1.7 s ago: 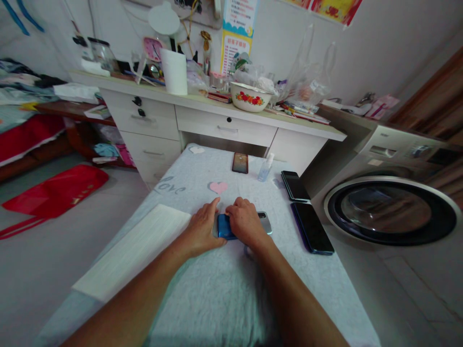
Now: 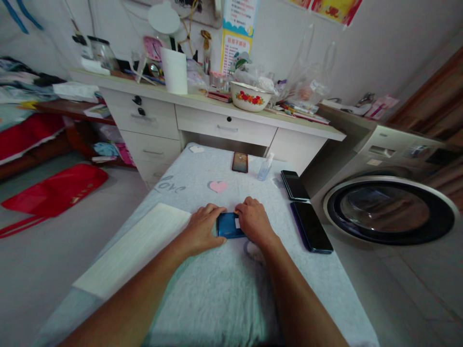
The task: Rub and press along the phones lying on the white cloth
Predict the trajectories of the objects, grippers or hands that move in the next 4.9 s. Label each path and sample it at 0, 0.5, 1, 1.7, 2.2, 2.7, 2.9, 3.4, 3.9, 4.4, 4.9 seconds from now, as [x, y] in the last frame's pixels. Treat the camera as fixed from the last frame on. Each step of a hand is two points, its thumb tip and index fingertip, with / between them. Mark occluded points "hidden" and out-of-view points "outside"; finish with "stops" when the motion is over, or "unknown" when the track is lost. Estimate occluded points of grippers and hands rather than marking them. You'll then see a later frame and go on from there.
left hand: [222, 238]/[228, 212] [222, 238]/[228, 214] [222, 238]/[228, 214] [222, 238]/[227, 214] [222, 237]/[230, 207] [222, 238]/[231, 206] [221, 238]/[231, 204] [223, 237]/[229, 198] [223, 237]/[231, 205] [223, 238]/[232, 212] [223, 238]/[232, 213]
right hand: [239, 211]/[236, 213] [248, 210]/[246, 212] [261, 210]/[258, 212] [248, 210]/[244, 214] [241, 211]/[237, 213] [251, 209]/[247, 211] [245, 210]/[239, 211] [234, 210]/[230, 211] [251, 209]/[247, 210] [265, 208]/[262, 211] [269, 209]/[268, 212]

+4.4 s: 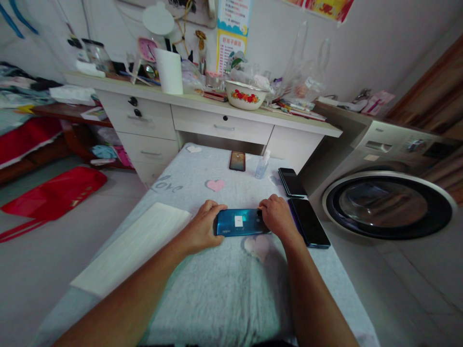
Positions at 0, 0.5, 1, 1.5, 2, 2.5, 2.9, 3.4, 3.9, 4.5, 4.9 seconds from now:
right hand: [263, 205]/[260, 208] [266, 206]/[265, 209] [268, 209]/[269, 212] [265, 208]/[264, 211] [265, 207]/[263, 210] [255, 207]/[252, 209] [263, 205]/[259, 208] [268, 205]/[264, 209] [261, 206]/[258, 208] [249, 211]/[245, 213] [252, 210]/[249, 213]

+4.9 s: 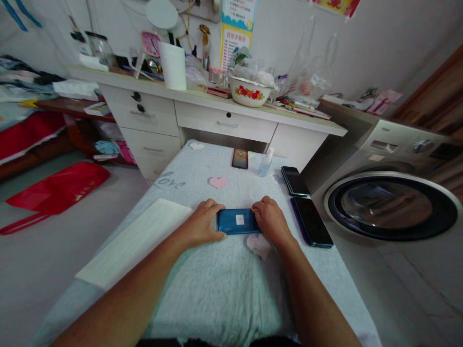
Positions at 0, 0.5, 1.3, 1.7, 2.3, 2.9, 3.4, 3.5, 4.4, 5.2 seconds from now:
right hand: [255, 208]/[252, 211] [245, 216]/[239, 218] [246, 209]/[243, 212] [241, 214]/[237, 216] [240, 215]/[233, 214] [236, 210]/[233, 212] [232, 221]/[226, 222] [232, 220]/[226, 221] [232, 216]/[227, 217] [231, 209]/[227, 211]

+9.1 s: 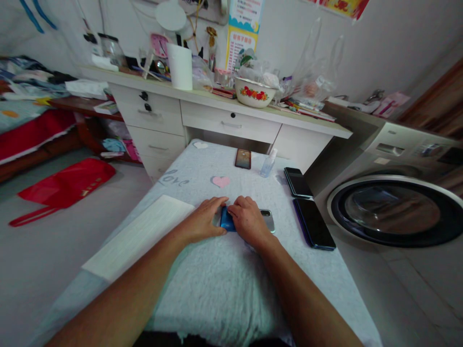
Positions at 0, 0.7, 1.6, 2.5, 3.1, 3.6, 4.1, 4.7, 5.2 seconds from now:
left hand: [224, 231]/[230, 201] [224, 231]/[231, 202] [225, 230]/[232, 203] [218, 228]/[231, 203] [216, 227]/[230, 203] [213, 224]/[230, 202] stops
right hand: [230, 212]/[227, 213] [235, 211]/[232, 214] [233, 223]/[231, 227] [234, 230]/[224, 233] [241, 216]/[237, 219] [227, 220]/[222, 221] [227, 228]/[221, 230] [226, 224]/[220, 226] [226, 223]/[220, 223]

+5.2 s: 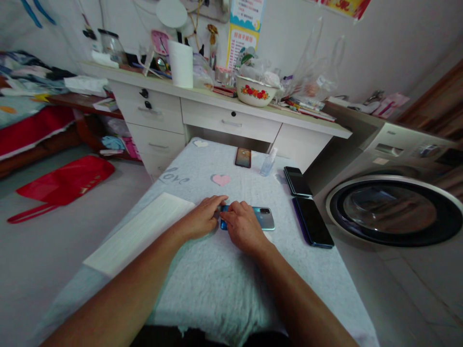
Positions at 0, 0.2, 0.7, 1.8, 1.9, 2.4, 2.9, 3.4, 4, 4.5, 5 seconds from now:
left hand: [213, 220]/[231, 199] [212, 221]/[230, 199] [214, 220]/[231, 199] [221, 219]/[230, 199] stops
right hand: [226, 220]/[220, 221] [226, 225]/[220, 226] [227, 235]/[223, 238] [227, 235]/[223, 238] [228, 235]/[225, 238] [239, 230]/[237, 237] [238, 221]/[235, 224] [233, 226]/[228, 229] [235, 224]/[232, 228] [242, 214]/[241, 218] [232, 219]/[232, 225]

